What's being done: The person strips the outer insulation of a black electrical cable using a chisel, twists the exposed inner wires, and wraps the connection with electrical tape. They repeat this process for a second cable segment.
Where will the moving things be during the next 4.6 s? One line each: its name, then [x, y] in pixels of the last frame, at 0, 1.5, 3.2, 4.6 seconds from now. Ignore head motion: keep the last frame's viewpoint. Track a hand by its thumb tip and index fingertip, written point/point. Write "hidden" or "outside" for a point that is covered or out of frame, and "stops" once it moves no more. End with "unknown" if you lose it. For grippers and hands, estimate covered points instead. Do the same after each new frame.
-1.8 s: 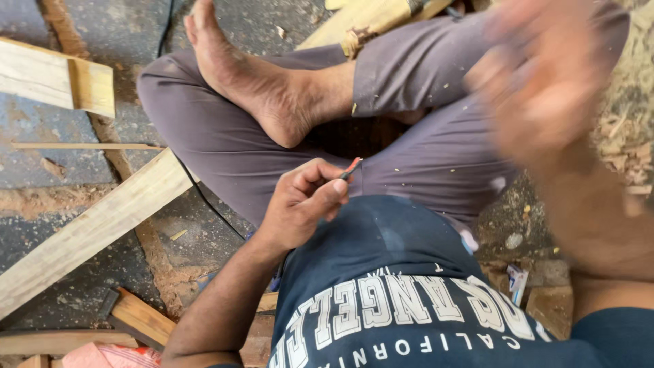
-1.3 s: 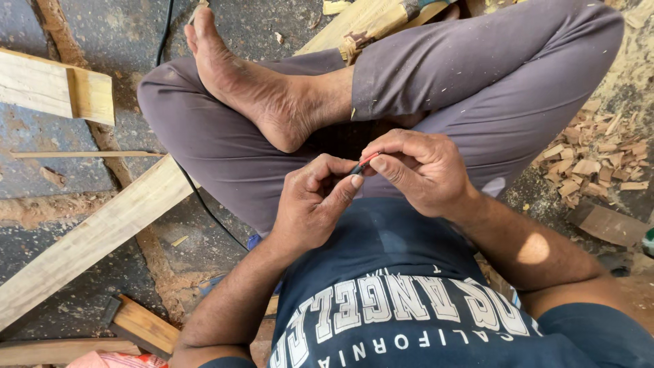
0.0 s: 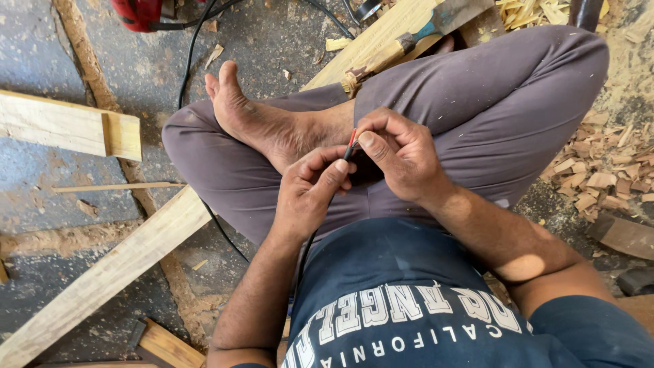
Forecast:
black electrical cable: [348, 153] [335, 174] [297, 162] [356, 150]
wide chisel with wooden handle: [407, 43] [407, 43] outside [468, 88]
left hand: [341, 164]/[350, 154] [317, 159]/[322, 154] [297, 165]/[307, 155] [355, 155]/[356, 145]
right hand: [364, 138]/[357, 139] [363, 156]/[358, 153] outside [459, 96]/[440, 80]

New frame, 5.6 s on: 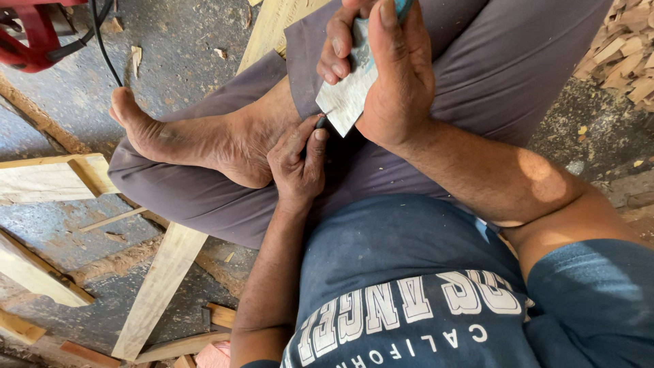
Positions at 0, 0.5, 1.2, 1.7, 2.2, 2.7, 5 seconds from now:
black electrical cable: [321, 123] [321, 124] [315, 109] [304, 55] outside outside hidden
wide chisel with wooden handle: [366, 51] [355, 59] [412, 50] [450, 4] outside outside outside
left hand: [322, 130]/[319, 116] [321, 130]/[319, 119] [314, 120]/[315, 100] [307, 64]/[303, 49] outside outside unknown
right hand: [393, 10]/[356, 24] [380, 5]/[349, 33] [456, 4]/[418, 32] outside outside outside outside

